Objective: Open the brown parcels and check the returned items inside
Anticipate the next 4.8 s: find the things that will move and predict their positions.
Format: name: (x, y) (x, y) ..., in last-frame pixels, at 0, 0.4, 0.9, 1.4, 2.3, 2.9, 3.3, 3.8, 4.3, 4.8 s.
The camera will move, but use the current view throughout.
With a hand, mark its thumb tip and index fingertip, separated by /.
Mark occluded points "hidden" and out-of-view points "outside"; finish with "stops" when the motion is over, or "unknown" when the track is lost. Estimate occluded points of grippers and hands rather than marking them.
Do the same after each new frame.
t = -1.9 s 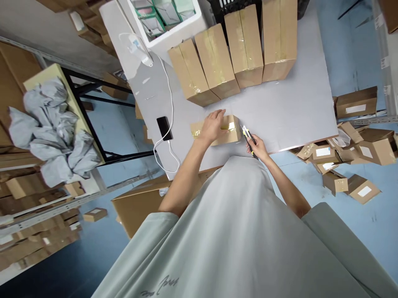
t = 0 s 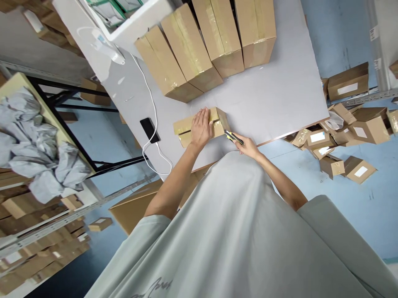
small brown cardboard parcel: (201, 127) (204, 128) (205, 131) (203, 126) (207, 127) (201, 133) (205, 131) (210, 131) (204, 128) (212, 130)
yellow and black utility knife: (235, 138) (253, 127) (262, 122) stops
green and pink product box: hidden hidden hidden (203, 135) (203, 135) (203, 135) (203, 135) (214, 130) (207, 129) (164, 132)
left hand: (214, 121)/(209, 109) (208, 128)/(197, 114) (179, 132)/(176, 125) (176, 129)/(178, 122) (202, 135)/(191, 117) (179, 142)/(165, 129) (195, 144)/(196, 134) (207, 138)/(211, 125) (198, 140)/(201, 126) (179, 147)/(169, 136)
right hand: (231, 141)/(229, 133) (251, 130)/(251, 123) (241, 122)/(241, 112) (227, 132)/(223, 126) (225, 133)/(215, 120) (212, 135)/(220, 129) (236, 121)/(237, 115) (233, 123)/(231, 116) (228, 124)/(223, 110) (226, 121)/(225, 110)

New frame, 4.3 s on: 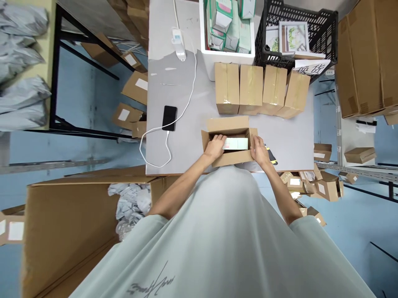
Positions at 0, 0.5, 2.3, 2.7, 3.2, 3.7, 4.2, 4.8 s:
small brown cardboard parcel: (230, 142) (234, 146) (308, 149) stops
green and pink product box: (234, 144) (213, 133) (237, 147) (225, 148) (227, 147) (232, 158) (235, 148) (230, 146)
left hand: (220, 149)/(227, 140) (213, 149)/(206, 137) (222, 158)/(230, 157) (209, 160)/(218, 150) (210, 160)/(215, 142) (215, 162)/(224, 141) (227, 163)/(224, 144) (225, 163)/(219, 146)
right hand: (252, 147)/(252, 136) (250, 144)/(251, 137) (247, 138)/(243, 123) (235, 136)/(239, 133) (235, 136)/(231, 141) (231, 141)/(225, 153) (236, 154)/(237, 160) (237, 144)/(242, 132)

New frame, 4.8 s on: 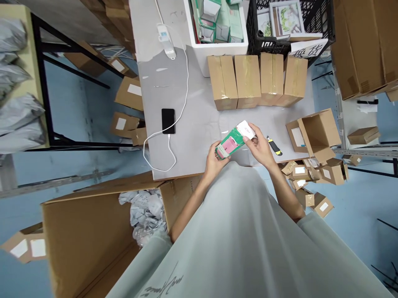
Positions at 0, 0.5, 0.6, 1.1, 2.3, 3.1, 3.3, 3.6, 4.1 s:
green and pink product box: (234, 141) (229, 145) (229, 145) (231, 148) (225, 149) (223, 153) (219, 149) (218, 140) (219, 141)
light blue cylindrical device: hidden hidden hidden hidden hidden (243, 139) (247, 133) (248, 132) (242, 140)
left hand: (231, 158)/(222, 142) (220, 160)/(216, 145) (219, 161)/(216, 145) (222, 164)/(219, 149) (221, 162)/(217, 148) (219, 166)/(217, 153) (214, 162)/(211, 150) (221, 152)/(211, 141) (230, 151)/(229, 142)
right hand: (242, 137)/(245, 124) (240, 137)/(240, 133) (240, 137)/(239, 133) (249, 133)/(246, 128) (241, 138)/(237, 134) (247, 135)/(247, 130) (259, 127)/(259, 121) (263, 124)/(260, 121) (257, 123)/(251, 127)

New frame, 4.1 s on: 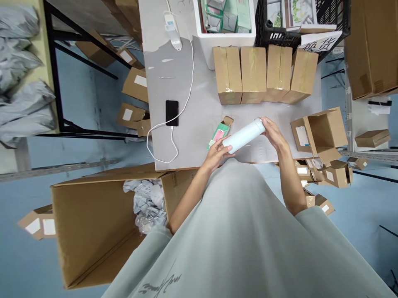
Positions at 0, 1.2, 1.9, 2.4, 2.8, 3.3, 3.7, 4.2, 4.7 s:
light blue cylindrical device: (244, 136) (237, 138) (244, 146) (239, 146) (236, 141) (234, 140) (232, 141) (236, 143) (253, 123)
left hand: (231, 146)/(231, 136) (224, 147)/(239, 150) (236, 157)/(240, 150) (234, 152)/(235, 140) (228, 149)/(228, 137) (235, 152)/(229, 138) (222, 144)/(233, 144) (241, 157)/(234, 139) (217, 152)/(210, 141)
right hand: (260, 119)/(254, 122) (249, 121)/(244, 116) (250, 124)/(246, 121) (247, 127)/(246, 131) (248, 128)/(247, 131) (244, 126)/(244, 127) (248, 124)/(247, 125) (241, 130)/(242, 127) (267, 114)/(267, 112)

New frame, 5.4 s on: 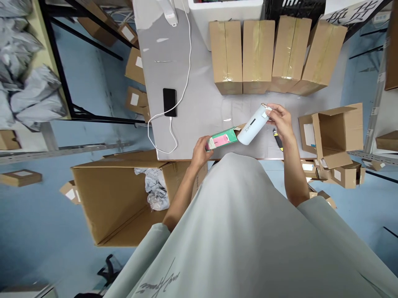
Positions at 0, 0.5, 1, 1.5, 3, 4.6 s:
green and pink product box: (222, 139) (224, 145) (220, 143) (221, 145) (224, 154) (219, 151)
light blue cylindrical device: (254, 124) (259, 128) (256, 133) (250, 133) (247, 140) hidden
left hand: (210, 151)/(213, 137) (210, 154)/(214, 140) (208, 155)/(210, 140) (215, 157)/(215, 141) (221, 163)/(220, 144) (217, 159)/(216, 140)
right hand: (265, 110)/(267, 107) (272, 116)/(274, 113) (270, 125)/(274, 120) (262, 131)/(267, 123) (240, 151)/(248, 142) (241, 146)/(243, 140)

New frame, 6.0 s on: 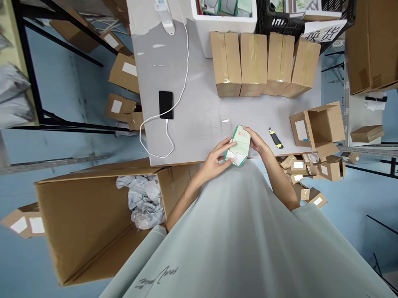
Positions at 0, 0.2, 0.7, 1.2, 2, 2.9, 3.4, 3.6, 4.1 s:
green and pink product box: (238, 146) (239, 147) (237, 138) (232, 130) (233, 137) (235, 139) (229, 139) (228, 139) (222, 130)
left hand: (237, 160)/(237, 144) (236, 162)/(237, 155) (225, 152)/(220, 140) (212, 140)/(214, 131) (221, 146)/(226, 143) (221, 153)/(227, 147) (215, 150)/(221, 145) (213, 151)/(221, 144) (217, 143)/(218, 128)
right hand: (240, 125)/(239, 131) (243, 124)/(240, 132) (252, 124)/(251, 128) (246, 119)/(249, 124) (240, 123)/(244, 119) (244, 125)/(244, 117) (241, 122)/(239, 118) (236, 122)/(235, 118) (227, 130)/(236, 113)

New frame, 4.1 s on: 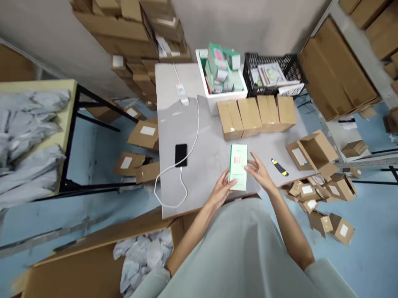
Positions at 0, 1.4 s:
green and pink product box: (238, 167) (222, 61)
left hand: (238, 179)/(233, 165) (224, 69)/(215, 66)
right hand: (244, 166)/(247, 151) (225, 69)/(222, 65)

